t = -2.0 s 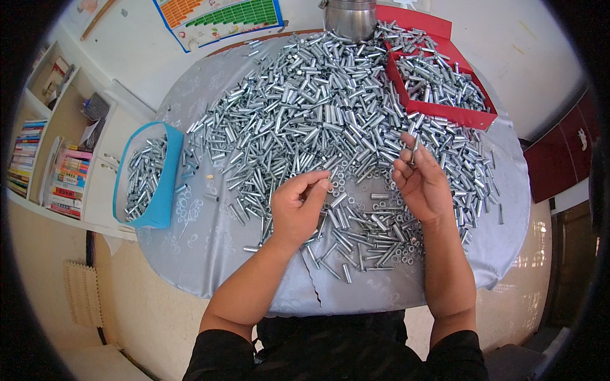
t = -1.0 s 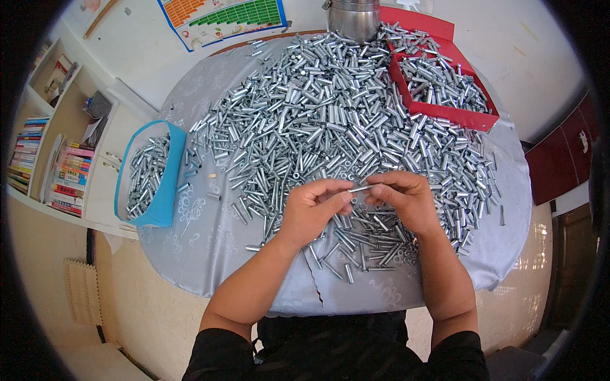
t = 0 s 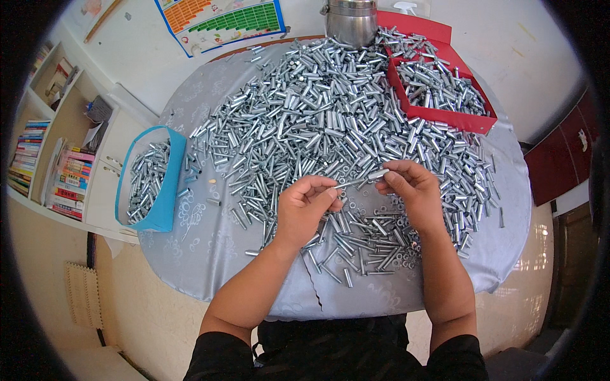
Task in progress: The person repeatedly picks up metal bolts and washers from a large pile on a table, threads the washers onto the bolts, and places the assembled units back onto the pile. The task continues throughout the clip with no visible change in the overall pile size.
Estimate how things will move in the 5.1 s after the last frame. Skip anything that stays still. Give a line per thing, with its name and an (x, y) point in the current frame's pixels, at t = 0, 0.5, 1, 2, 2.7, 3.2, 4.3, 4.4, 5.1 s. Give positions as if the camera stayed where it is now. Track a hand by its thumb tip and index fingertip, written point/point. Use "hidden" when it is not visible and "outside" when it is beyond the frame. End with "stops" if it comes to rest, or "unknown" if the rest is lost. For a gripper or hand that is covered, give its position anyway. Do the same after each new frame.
silver metal sleeve: (377, 174) (366, 182) (353, 192) (347, 186) (350, 188) (355, 193) (348, 185) stops
left hand: (332, 192)/(335, 184) (335, 193)/(338, 185) (344, 200)/(346, 186) (336, 193)/(338, 183) (337, 195)/(340, 185) (342, 199)/(346, 188) (334, 192)/(340, 181) stops
right hand: (390, 174)/(384, 167) (378, 185)/(374, 176) (369, 196)/(366, 191) (398, 192)/(400, 187) (372, 193)/(372, 189) (367, 200)/(368, 187) (375, 189)/(376, 186) (374, 188)/(376, 185) (369, 193)/(367, 186)

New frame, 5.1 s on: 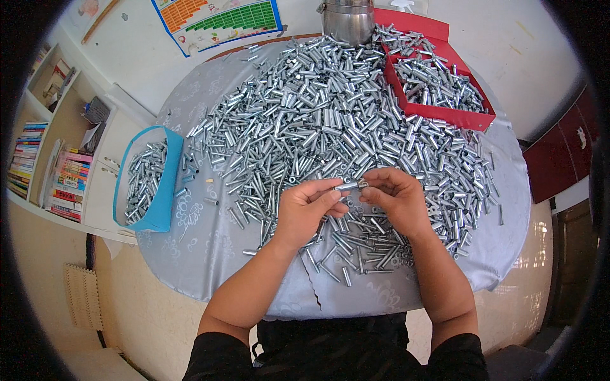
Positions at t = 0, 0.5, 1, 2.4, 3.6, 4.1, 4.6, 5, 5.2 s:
silver metal bolt: (347, 186) (347, 186) (347, 187) (331, 175) (343, 182) (346, 184) stops
silver metal sleeve: (349, 186) (349, 186) (349, 187) (333, 174) (344, 182) (347, 185) stops
left hand: (334, 192)/(340, 182) (334, 193)/(339, 182) (336, 194)/(340, 183) (321, 182)/(325, 171) (331, 191)/(335, 179) (333, 193)/(338, 181) stops
right hand: (367, 191)/(365, 184) (369, 193)/(367, 180) (369, 192)/(366, 179) (359, 207)/(354, 199) (369, 184)/(370, 178) (364, 193)/(363, 179) (370, 182)/(369, 188) (371, 185)/(369, 182) (369, 190)/(369, 188)

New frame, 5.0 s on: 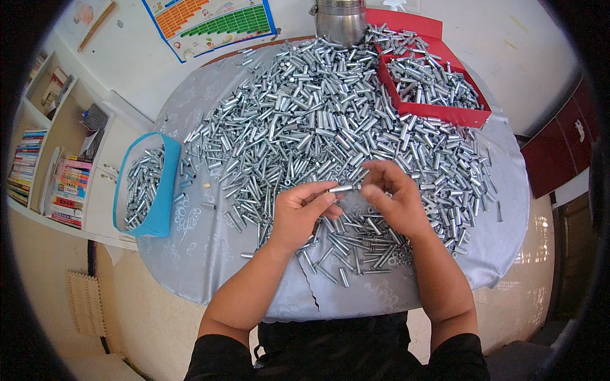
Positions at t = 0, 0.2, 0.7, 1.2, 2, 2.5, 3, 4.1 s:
right hand: (366, 186)/(364, 182) (364, 191)/(364, 188) (359, 198)/(361, 191) (359, 196)/(360, 194) (357, 195)/(357, 192) (359, 190)/(361, 200) (360, 190)/(356, 191) (420, 149)/(404, 147)

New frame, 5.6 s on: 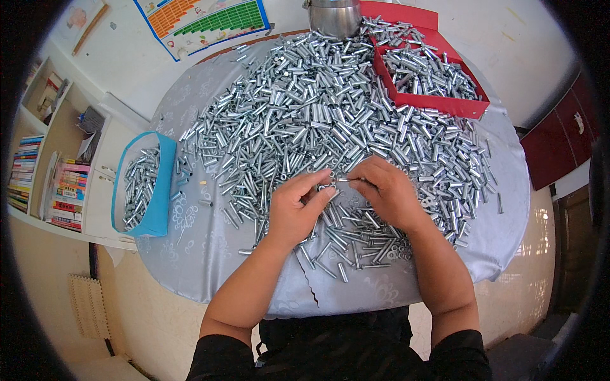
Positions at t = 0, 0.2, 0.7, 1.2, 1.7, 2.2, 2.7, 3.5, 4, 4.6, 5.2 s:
silver metal bolt: (326, 187) (335, 187) (309, 170) (327, 174) (331, 179) (338, 184) (313, 167) (327, 172) (336, 177) stops
silver metal sleeve: hidden hidden (336, 182) (350, 171) (349, 176) (344, 181) (313, 165) (328, 171) (336, 177) stops
left hand: (332, 192)/(330, 177) (327, 190)/(326, 176) (304, 173)/(305, 167) (314, 180)/(315, 174) (319, 184)/(322, 174) (329, 194)/(332, 179) (304, 175)/(312, 165) (318, 183)/(319, 172) (322, 185)/(327, 173) (324, 188)/(328, 177) (325, 188)/(330, 178)
right hand: (357, 185)/(356, 177) (353, 188)/(351, 179) (354, 190)/(350, 179) (365, 179)/(364, 168) (363, 181)/(360, 168) (360, 183)/(359, 175) (382, 165)/(382, 165) (369, 190)/(367, 181) (369, 190)/(366, 187) (368, 178)/(368, 173) (359, 186)/(362, 181)

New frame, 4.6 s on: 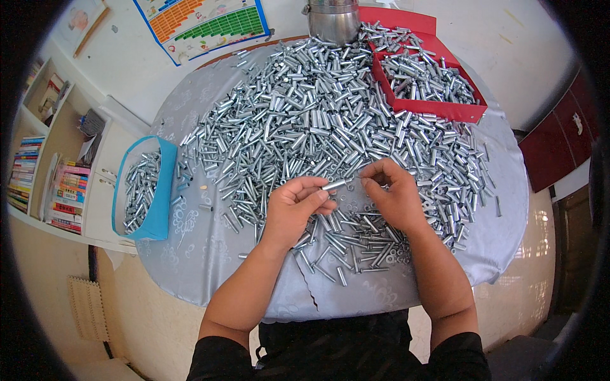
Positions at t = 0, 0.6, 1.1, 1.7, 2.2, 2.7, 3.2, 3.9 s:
silver metal bolt: (335, 184) (337, 185) (337, 185) (337, 184) (339, 186) (323, 176) (334, 183) (337, 185)
silver metal sleeve: (336, 184) (338, 185) (337, 184) (338, 184) (341, 185) (324, 175) (335, 183) (337, 185)
small metal washer: (361, 178) (351, 183) (353, 182) (349, 182) (352, 181) hidden hidden hidden
right hand: (366, 183)/(366, 178) (357, 191)/(360, 186) (359, 187)/(361, 181) (354, 192)/(357, 185) (358, 184)/(355, 179) (352, 201)/(349, 195) (358, 184)/(360, 178) (358, 187)/(359, 181)

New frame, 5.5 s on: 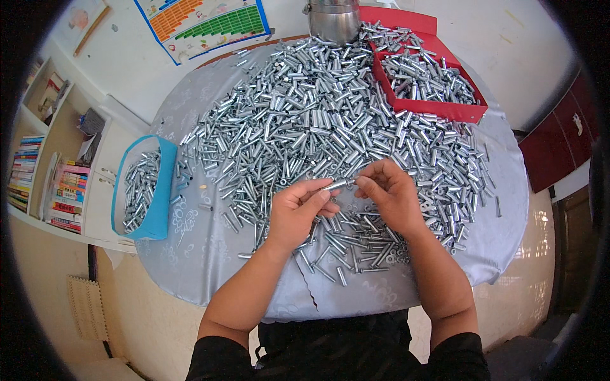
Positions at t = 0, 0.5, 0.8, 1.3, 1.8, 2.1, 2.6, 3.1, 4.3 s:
right hand: (361, 184)/(363, 180) (356, 188)/(354, 178) (357, 189)/(358, 189) (357, 186)/(358, 188) (357, 187)/(359, 192) (356, 190)/(358, 191) (355, 192)/(356, 188) (355, 192)/(355, 189) (415, 142)/(405, 136)

